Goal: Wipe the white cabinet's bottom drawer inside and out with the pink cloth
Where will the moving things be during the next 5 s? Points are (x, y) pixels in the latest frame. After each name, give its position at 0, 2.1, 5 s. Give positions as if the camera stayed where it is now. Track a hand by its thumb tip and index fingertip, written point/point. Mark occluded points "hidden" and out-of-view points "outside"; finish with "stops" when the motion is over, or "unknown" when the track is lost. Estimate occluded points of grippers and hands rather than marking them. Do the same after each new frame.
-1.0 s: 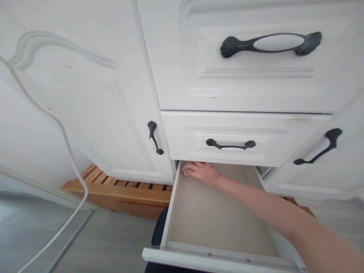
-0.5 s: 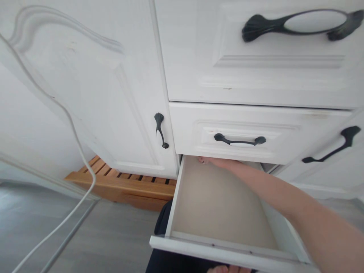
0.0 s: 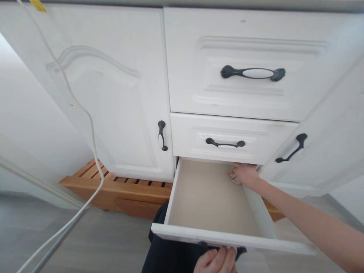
pink cloth with red print: hidden (199, 165) (178, 203)
left hand: (231, 259)/(233, 259) (246, 258)/(241, 261) unknown

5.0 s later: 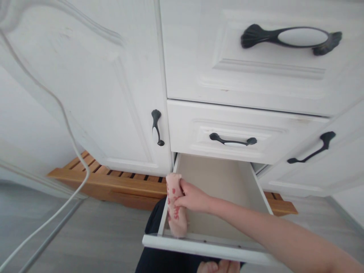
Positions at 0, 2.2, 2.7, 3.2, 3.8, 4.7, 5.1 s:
pink cloth with red print: (176, 205) hidden (279, 223) (275, 230) (284, 213) (178, 160) (184, 163)
white drawer with black handle: hidden hidden (229, 220) (227, 197) (226, 182) stops

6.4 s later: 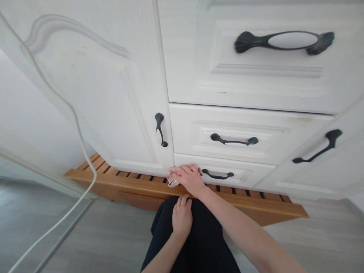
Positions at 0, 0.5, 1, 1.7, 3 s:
pink cloth with red print: (175, 177) (221, 176) (250, 177) (228, 193) (185, 187)
right hand: (176, 176)/(171, 173) (230, 176)/(222, 171) (266, 183)/(256, 172) (243, 199)/(232, 185) (189, 186)/(185, 184)

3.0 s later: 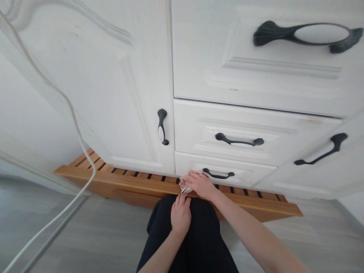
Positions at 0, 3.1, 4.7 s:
pink cloth with red print: (185, 187) (239, 252) (238, 257)
left hand: (187, 204)/(191, 200) (239, 249)/(232, 227) (240, 251)/(234, 239)

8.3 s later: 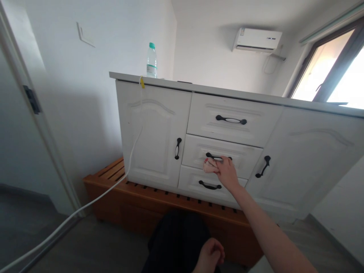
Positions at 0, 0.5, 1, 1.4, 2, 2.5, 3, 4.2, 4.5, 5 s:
pink cloth with red print: (210, 165) (210, 178) (209, 192) (212, 227) (234, 225) (230, 225) stops
white drawer with black handle: (219, 156) (223, 166) (224, 175) (229, 193) (230, 191) (230, 192) stops
left hand: (221, 254)/(222, 250) outside unknown
right hand: (218, 168)/(216, 166) (222, 185)/(217, 181) (226, 201)/(216, 194) (230, 233)/(217, 224) (234, 230)/(239, 208) (233, 230)/(235, 209) stops

